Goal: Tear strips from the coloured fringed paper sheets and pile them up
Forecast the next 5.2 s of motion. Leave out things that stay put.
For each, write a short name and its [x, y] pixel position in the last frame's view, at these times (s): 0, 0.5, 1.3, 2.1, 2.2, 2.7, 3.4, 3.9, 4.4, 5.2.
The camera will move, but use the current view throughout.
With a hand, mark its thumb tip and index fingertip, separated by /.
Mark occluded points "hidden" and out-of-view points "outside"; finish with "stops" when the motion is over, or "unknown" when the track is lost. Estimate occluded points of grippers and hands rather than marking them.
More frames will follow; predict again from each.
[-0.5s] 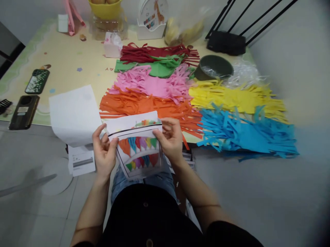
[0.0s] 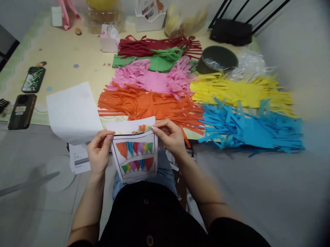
white box printed with colourful tassels: [135, 151] [136, 151] [138, 155] [138, 159] [138, 159] [137, 163] [124, 161] [80, 163] [81, 146] [81, 145]
left hand: [111, 135]/[113, 133] [115, 132]/[112, 127] [125, 134]/[125, 132] [120, 144]/[128, 143] [121, 145]/[129, 143] [114, 155]/[125, 147] [117, 147]/[118, 141] [79, 149]/[81, 143] [83, 128]/[87, 126] [82, 128]/[86, 126]
right hand: [153, 129]/[155, 129] [150, 129]/[150, 124] [150, 131]/[142, 128] [154, 139]/[145, 138] [155, 141]/[146, 139] [154, 155]/[144, 147] [132, 143]/[125, 141] [87, 124]/[87, 125] [92, 94]/[91, 90] [83, 88]/[84, 85]

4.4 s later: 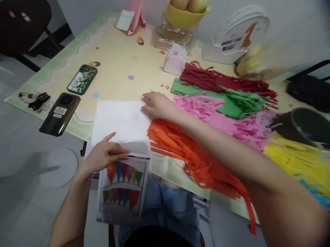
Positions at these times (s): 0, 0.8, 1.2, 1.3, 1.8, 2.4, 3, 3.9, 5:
white box printed with colourful tassels: [122, 187] [123, 185] [123, 187] [123, 187] [123, 188] [124, 191] outside outside outside
left hand: [128, 159]/[130, 155] [127, 159]/[130, 154] [127, 158]/[130, 154] [127, 158]/[130, 154] [128, 157]/[129, 153] [127, 155]/[128, 151] outside/[211, 225] outside outside
right hand: [143, 111]/[141, 106] [139, 105]/[141, 101] [146, 110]/[140, 105] [147, 112]/[139, 109] [143, 110]/[137, 110] [152, 102]/[151, 92] outside outside outside

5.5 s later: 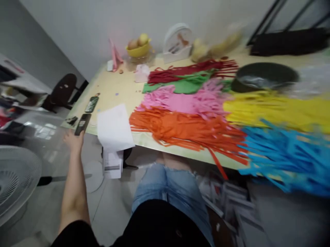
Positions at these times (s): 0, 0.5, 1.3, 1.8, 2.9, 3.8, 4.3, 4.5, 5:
black smartphone: [82, 124] [108, 113] [172, 87] [172, 91] [182, 98] [177, 97] stops

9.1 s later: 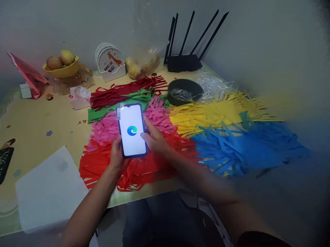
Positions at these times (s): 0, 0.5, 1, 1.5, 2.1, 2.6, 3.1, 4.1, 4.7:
black smartphone: [132, 130] [132, 131] [132, 130] [132, 130] [132, 131] [133, 131] [139, 134] [131, 130] [131, 130]
left hand: [121, 134]/[132, 130] [122, 135]/[133, 131] [122, 134]/[134, 132] [121, 135]/[133, 131] [122, 134]/[133, 130] [122, 134]/[133, 130] [128, 138]/[140, 137] [120, 136]/[131, 129] [120, 134]/[132, 129]
right hand: [140, 134]/[135, 115] [141, 135]/[134, 115] [142, 135]/[135, 115] [139, 137]/[135, 114] [141, 136]/[134, 116] [141, 134]/[134, 117] [148, 121]/[145, 128] [141, 133]/[132, 120] [141, 134]/[133, 120]

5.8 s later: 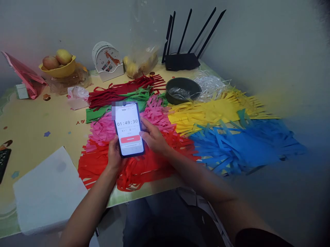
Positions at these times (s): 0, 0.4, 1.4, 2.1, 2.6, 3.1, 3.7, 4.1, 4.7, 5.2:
black smartphone: [129, 130] [129, 130] [129, 130] [129, 130] [129, 130] [113, 125] [82, 114] [32, 145] [3, 211] [8, 213]
glossy white sticker sheet: [48, 191] [48, 191] [48, 191] [48, 191] [48, 191] [48, 191] [48, 191] [53, 190] [65, 183] [65, 183]
left hand: [118, 135]/[129, 128] [118, 134]/[128, 127] [118, 135]/[129, 127] [118, 135]/[128, 127] [118, 136]/[129, 127] [100, 132]/[118, 118] [67, 124]/[94, 102] [10, 159]/[51, 132] [7, 223]/outside [7, 194]/outside
right hand: [139, 134]/[130, 118] [138, 134]/[131, 117] [139, 134]/[131, 118] [138, 134]/[131, 119] [138, 134]/[130, 119] [158, 107]/[147, 103] [104, 199]/[103, 193] [95, 201]/[85, 194] [104, 236]/[90, 228] [118, 229]/[108, 228]

